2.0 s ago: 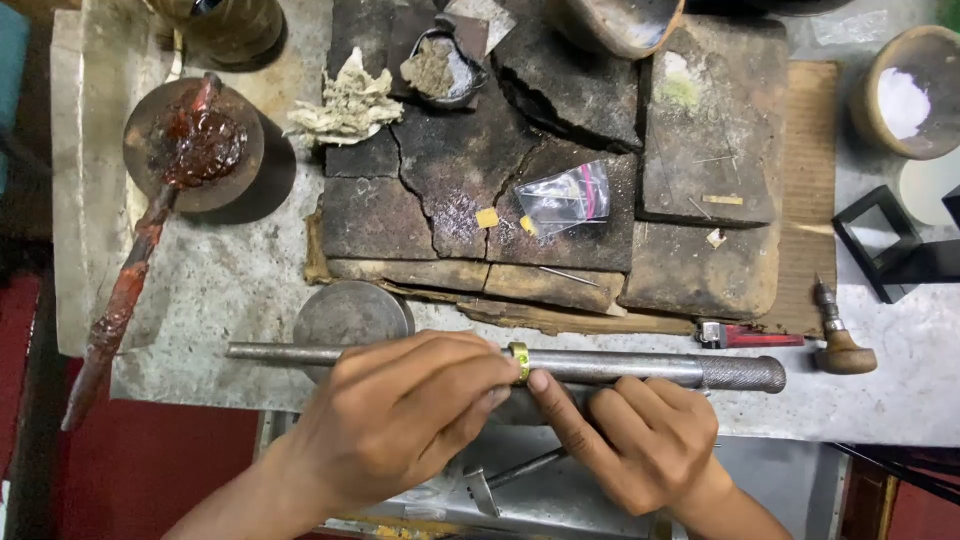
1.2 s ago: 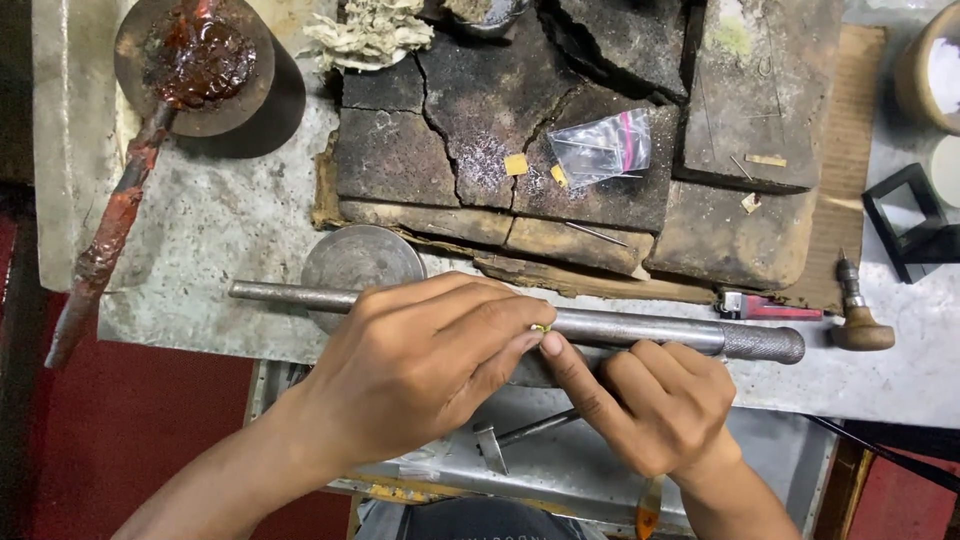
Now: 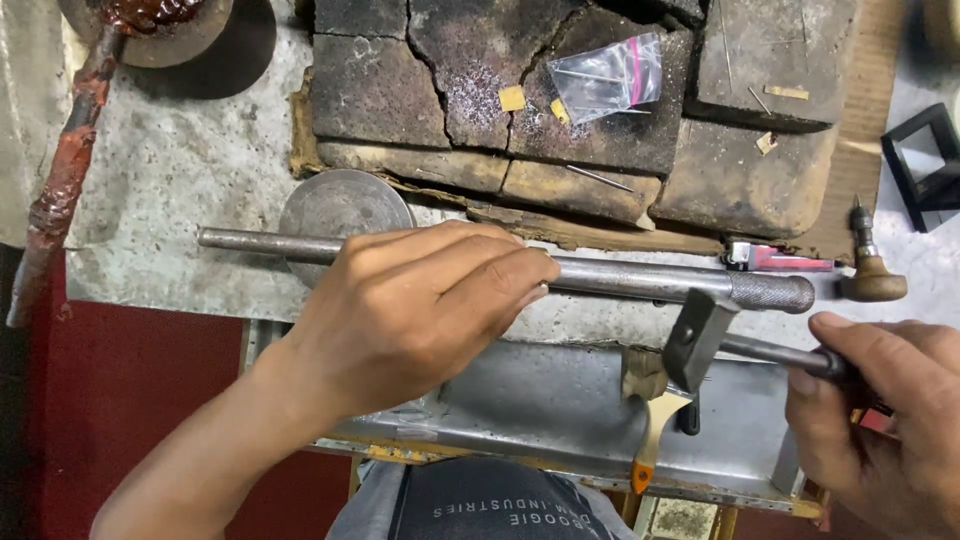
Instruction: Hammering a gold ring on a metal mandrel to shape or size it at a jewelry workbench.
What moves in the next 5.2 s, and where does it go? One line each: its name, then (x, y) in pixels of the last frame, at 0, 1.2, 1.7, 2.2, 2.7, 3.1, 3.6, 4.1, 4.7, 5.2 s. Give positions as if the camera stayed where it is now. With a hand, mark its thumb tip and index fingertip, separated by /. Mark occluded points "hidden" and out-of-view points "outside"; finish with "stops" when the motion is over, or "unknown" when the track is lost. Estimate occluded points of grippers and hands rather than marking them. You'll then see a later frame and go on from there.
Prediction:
small steel hammer: (758, 349) (670, 338) (655, 344) (664, 361) (658, 353) (673, 390) (550, 413) (522, 390) (575, 387) (710, 349)
thin metal punch: hidden (541, 273) (551, 283) (557, 289) (558, 289) (562, 292) (556, 285) (549, 278) (550, 281) (559, 282)
left hand: (534, 270)/(542, 270) (527, 264)/(537, 261) (531, 269)/(543, 266) (526, 271)/(537, 282) (537, 272)/(539, 288) (513, 271)/(545, 279) (523, 261)/(543, 268) (529, 265)/(544, 264) (526, 263)/(546, 265) (518, 254)/(544, 269)
right hand: (806, 375)/(834, 314) (750, 376)/(766, 307) (734, 381)/(751, 314) (744, 400)/(759, 328) (725, 396)/(740, 327) (746, 425)/(762, 345) (592, 341)/(586, 308) (574, 321)/(557, 281) (615, 317)/(612, 285) (760, 381)/(763, 308)

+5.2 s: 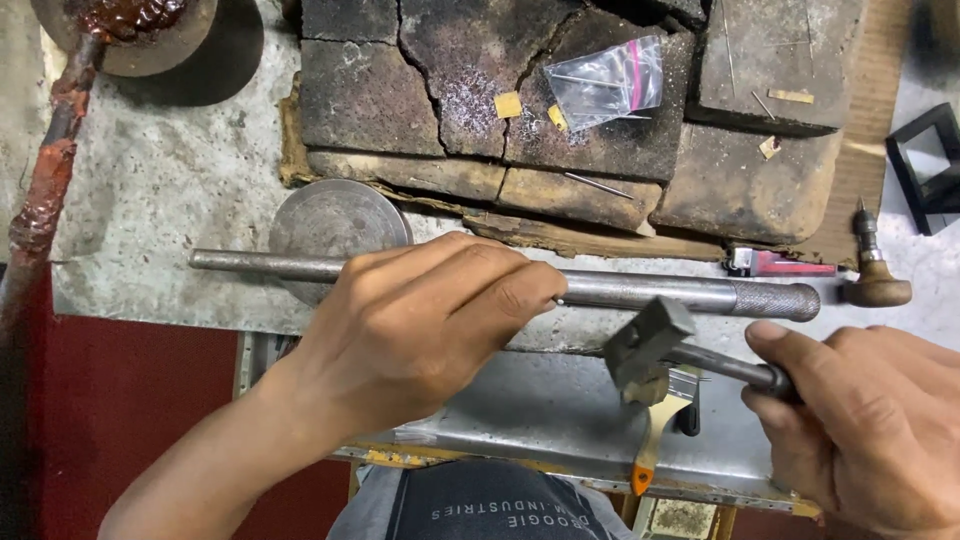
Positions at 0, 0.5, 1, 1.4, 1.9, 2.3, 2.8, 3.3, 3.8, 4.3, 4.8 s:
small steel hammer: (713, 361) (664, 368) (675, 383) (650, 371) (526, 414) (521, 407) (527, 403) (630, 376) (688, 387) (736, 389) (743, 363)
thin metal punch: (558, 300) (565, 309) (569, 311) (561, 307) (551, 301) (548, 302) (550, 317) (561, 331) (564, 311) stops
left hand: (516, 271)/(543, 286) (535, 282)/(543, 301) (519, 284)/(544, 302) (537, 292)/(540, 302) (528, 287)/(546, 286) (530, 297)/(546, 288) (531, 303)/(561, 292) (537, 294)/(556, 309) (534, 278)/(551, 298) (518, 274)/(545, 294) (509, 272)/(536, 297)
right hand: (764, 395)/(767, 321) (728, 401)/(740, 322) (740, 423)/(743, 327) (709, 411)/(709, 336) (591, 333)/(567, 303) (613, 351)/(557, 296) (611, 331)/(570, 295) (667, 314)/(669, 282) (733, 322)/(730, 290) (758, 336)/(781, 293) (775, 379)/(781, 322)

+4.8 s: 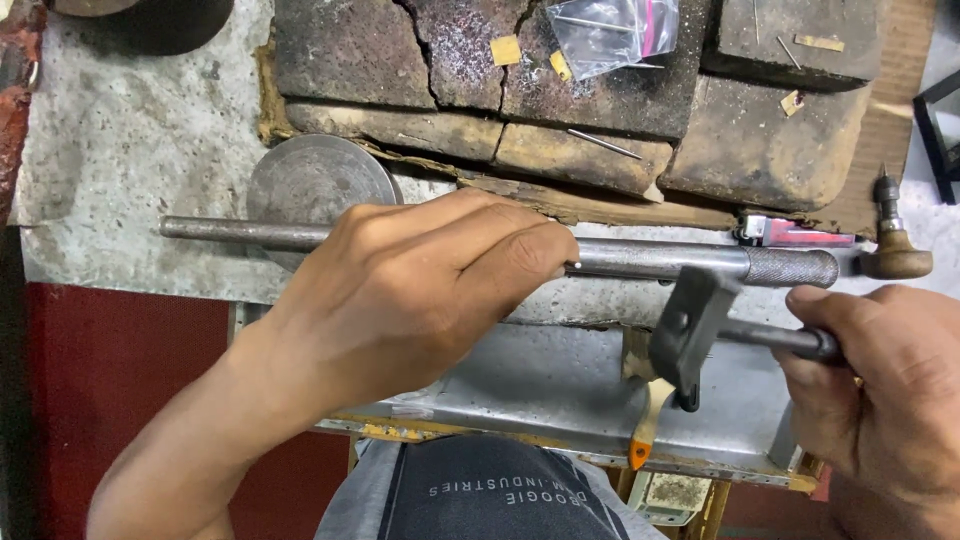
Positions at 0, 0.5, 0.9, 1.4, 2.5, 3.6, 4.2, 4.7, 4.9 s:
small steel hammer: (758, 333) (679, 320) (674, 315) (673, 340) (680, 346) (712, 393) (681, 354) (669, 349) (682, 351)
left hand: (513, 227)/(542, 256) (540, 243)/(550, 255) (530, 240)/(554, 250) (530, 243)/(550, 266) (518, 236)/(554, 257) (494, 230)/(551, 258) (507, 227)/(546, 250) (511, 232)/(544, 257) (516, 238)/(548, 262)
right hand: (793, 349)/(800, 290) (752, 372)/(759, 274) (748, 369)/(758, 286) (741, 394)/(750, 307) (743, 391)/(758, 312) (771, 426)/(805, 335) (749, 408)/(764, 314) (729, 388)/(745, 309) (747, 403)/(762, 304)

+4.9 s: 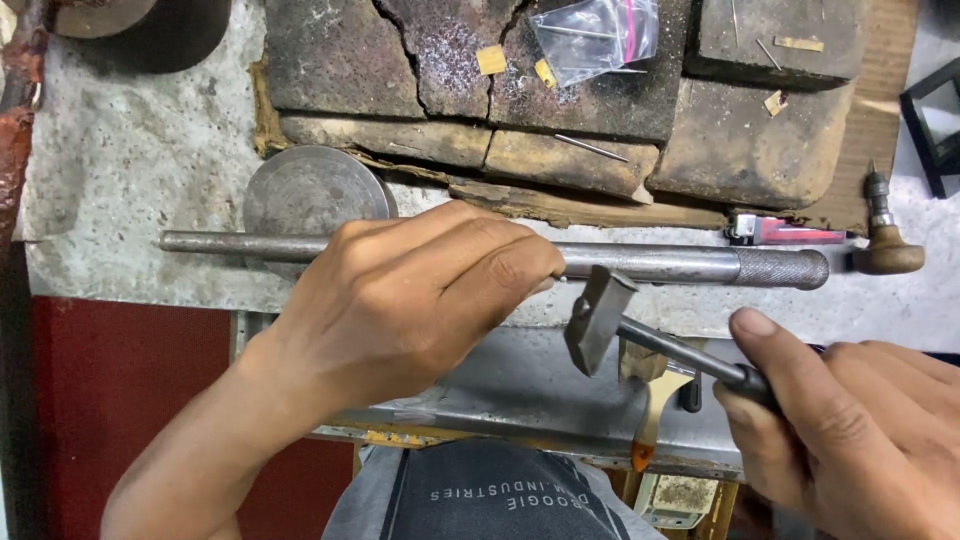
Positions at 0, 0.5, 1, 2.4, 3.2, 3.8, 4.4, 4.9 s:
small steel hammer: (675, 348) (683, 355) (702, 403) (703, 393) (688, 363) (661, 337) (711, 353) (698, 358)
left hand: (504, 239)/(537, 262) (498, 238)/(537, 265) (485, 233)/(540, 264) (496, 237)/(539, 266) (510, 239)/(541, 262) (528, 250)/(546, 265) (527, 233)/(550, 267) (524, 229)/(555, 262)
right hand: (740, 399)/(751, 300) (745, 400)/(760, 309) (745, 436)/(768, 338) (742, 420)/(763, 332) (746, 405)/(762, 318) (719, 387)/(728, 310) (757, 398)/(775, 313) (750, 404)/(762, 312)

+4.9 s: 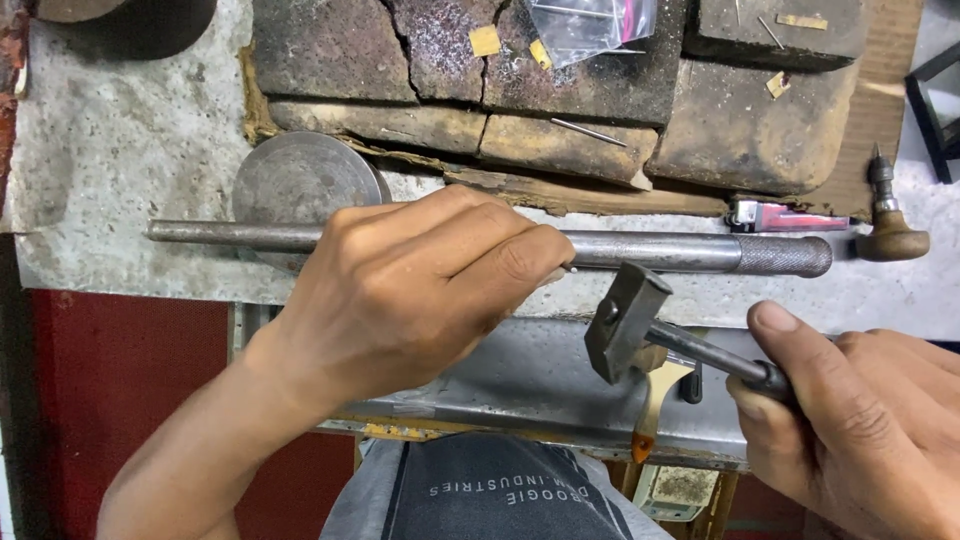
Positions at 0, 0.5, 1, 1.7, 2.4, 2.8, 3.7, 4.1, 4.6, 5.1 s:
small steel hammer: (699, 349) (702, 352) (706, 349) (663, 308) (721, 342) (713, 340) (692, 347) (660, 324) (695, 341) (700, 353)
left hand: (521, 219)/(553, 252) (504, 220)/(549, 255) (527, 228)/(551, 251) (548, 226)/(552, 239) (533, 239)/(545, 245) (543, 244)/(547, 257) (516, 224)/(542, 254) (537, 233)/(548, 255) (537, 235)/(549, 258) (514, 226)/(545, 259)
right hand: (752, 396)/(765, 303) (756, 393)/(768, 308) (761, 396)/(773, 309) (725, 359)/(734, 284) (766, 387)/(780, 300) (762, 387)/(778, 298) (747, 390)/(764, 300) (725, 378)/(732, 292) (754, 389)/(763, 306) (758, 398)/(777, 311)

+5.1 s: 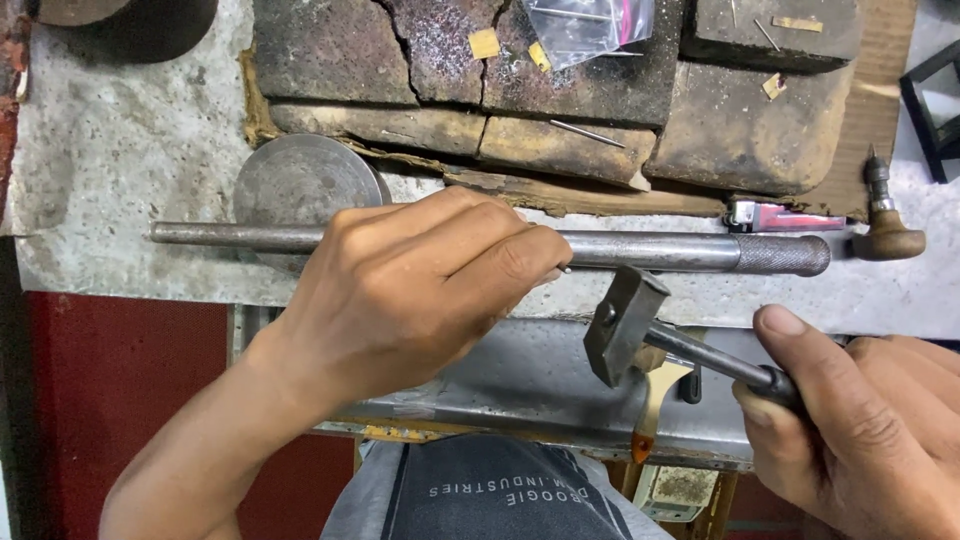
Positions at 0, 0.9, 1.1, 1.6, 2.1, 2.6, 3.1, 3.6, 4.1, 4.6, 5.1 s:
small steel hammer: (699, 351) (708, 335) (706, 338) (661, 316) (700, 336) (664, 305) (721, 375) (556, 383) (539, 365) (532, 381) (530, 384)
thin metal punch: (566, 268) (567, 269) (566, 269) (567, 266) (569, 263) (566, 256) (563, 251) (556, 243) (556, 239) (553, 249) (551, 253)
left hand: (514, 225)/(545, 257) (541, 234)/(548, 254) (540, 231)/(549, 257) (547, 233)/(548, 249) (538, 227)/(553, 246) (544, 223)/(554, 238) (545, 220)/(560, 239) (542, 239)/(555, 229) (529, 231)/(551, 223) (532, 236)/(549, 237) (533, 243)/(554, 239)
right hand: (756, 395)/(774, 309) (767, 388)/(780, 303) (761, 384)/(777, 302) (725, 371)/(733, 290) (759, 386)/(769, 300) (737, 361)/(739, 283) (744, 320)/(728, 305) (581, 286)/(580, 262) (559, 271)/(558, 239) (583, 292)/(549, 259) (574, 289)/(551, 266)

